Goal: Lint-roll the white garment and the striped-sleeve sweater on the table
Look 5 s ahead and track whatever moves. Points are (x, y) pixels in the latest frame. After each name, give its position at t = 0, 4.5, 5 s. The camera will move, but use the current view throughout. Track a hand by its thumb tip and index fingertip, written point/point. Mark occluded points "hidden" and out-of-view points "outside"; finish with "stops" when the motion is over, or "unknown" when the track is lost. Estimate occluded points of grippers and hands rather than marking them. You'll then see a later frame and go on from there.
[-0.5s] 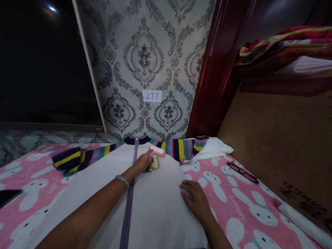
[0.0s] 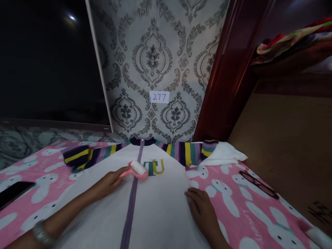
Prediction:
pink lint roller: (136, 170) hidden outside
right hand: (191, 198)/(184, 194) (192, 203)/(190, 199) (192, 204)/(190, 199)

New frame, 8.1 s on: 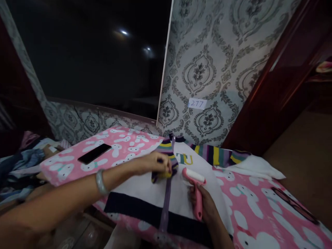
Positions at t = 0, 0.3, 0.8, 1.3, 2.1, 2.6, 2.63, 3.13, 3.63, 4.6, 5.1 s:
pink lint roller: hidden (202, 180) (201, 174) (164, 158) (181, 178) (158, 140) (158, 140) (179, 161) (158, 161) (209, 205) (200, 197)
white zip sweater with striped sleeves: (169, 178) (171, 180) (172, 183) (172, 182) (174, 183) (174, 183) (174, 183) (174, 183) (174, 183) (171, 180) (170, 180)
left hand: (169, 171)/(161, 169) (180, 246)/(177, 240) (139, 161)/(142, 155) (137, 155)/(139, 155) (137, 155)/(139, 155) (136, 155)/(139, 154) (136, 155)/(139, 154) (137, 155)/(140, 154) (137, 155)/(140, 154) (159, 153)/(164, 149) (151, 161)/(148, 162)

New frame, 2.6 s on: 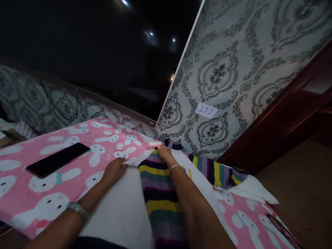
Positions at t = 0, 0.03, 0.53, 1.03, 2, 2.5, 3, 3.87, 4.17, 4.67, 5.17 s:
pink lint roller: (154, 145) (154, 145) (180, 180) (154, 178) outside (211, 244) (199, 220) (161, 192) outside outside (196, 239)
white zip sweater with striped sleeves: (166, 197) (166, 197) (166, 197) (166, 197) (164, 197) (163, 200) (168, 206) stops
left hand: (124, 164)/(128, 162) (124, 164)/(128, 162) (126, 164)/(129, 162) (126, 164)/(129, 162) (156, 166)/(162, 161) (145, 177)/(140, 178) (155, 207)/(152, 205) (143, 168)/(149, 166) (144, 168)/(149, 167) (145, 168)/(149, 167) (150, 180)/(156, 173)
right hand: (159, 149)/(160, 148) (159, 148)/(159, 148) (190, 184)/(189, 184) (161, 189)/(162, 186) outside outside (216, 245)/(205, 235) (170, 207)/(169, 201) outside outside outside

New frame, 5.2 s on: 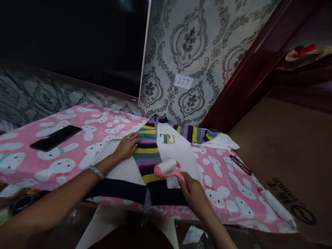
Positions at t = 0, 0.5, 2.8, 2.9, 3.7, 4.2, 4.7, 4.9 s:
pink lint roller: (169, 169) (157, 154) (187, 173) (182, 169) (186, 171) (201, 167) (219, 163) (224, 162)
left hand: (136, 145)/(142, 140) (136, 147)/(139, 141) (156, 142)/(159, 140) (152, 142)/(155, 141) (148, 159)/(148, 154) (110, 91)/(110, 89) (138, 120)/(135, 112) (151, 132)/(151, 126)
right hand: (178, 178)/(175, 176) (163, 161)/(164, 159) (198, 187)/(193, 181) (193, 182)/(189, 178) (192, 179)/(189, 177) (208, 181)/(204, 179) unknown

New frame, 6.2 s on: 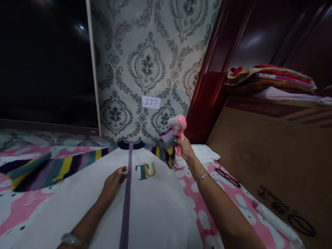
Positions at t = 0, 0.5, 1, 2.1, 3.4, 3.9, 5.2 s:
pink lint roller: (179, 127) (184, 186) (202, 194) (163, 181) (165, 178) (137, 168) (152, 216)
white zip sweater with striped sleeves: (127, 194) (129, 196) (128, 203) (126, 217) (128, 213) stops
left hand: (122, 169)/(127, 167) (106, 165)/(118, 165) (101, 198)/(103, 186) (85, 248)/(96, 221) outside/(104, 244) outside outside
right hand: (174, 140)/(175, 136) (181, 205)/(183, 201) (194, 212)/(195, 205) (172, 194)/(173, 182) (175, 185)/(170, 175) (145, 174)/(142, 166) (167, 229)/(159, 209)

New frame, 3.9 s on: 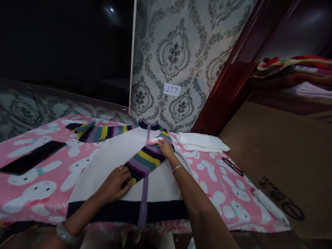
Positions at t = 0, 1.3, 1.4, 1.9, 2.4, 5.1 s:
pink lint roller: (155, 141) (165, 171) (167, 173) (134, 158) (150, 181) (162, 136)
left hand: (131, 181)/(129, 184) (126, 188)/(128, 187) (127, 188)/(129, 188) (124, 194)/(129, 191) (115, 191)/(117, 192) unknown
right hand: (160, 146)/(158, 141) (174, 180)/(170, 169) (177, 182)/(172, 171) (142, 168)/(139, 159) (161, 193)/(156, 180) (168, 140)/(166, 136)

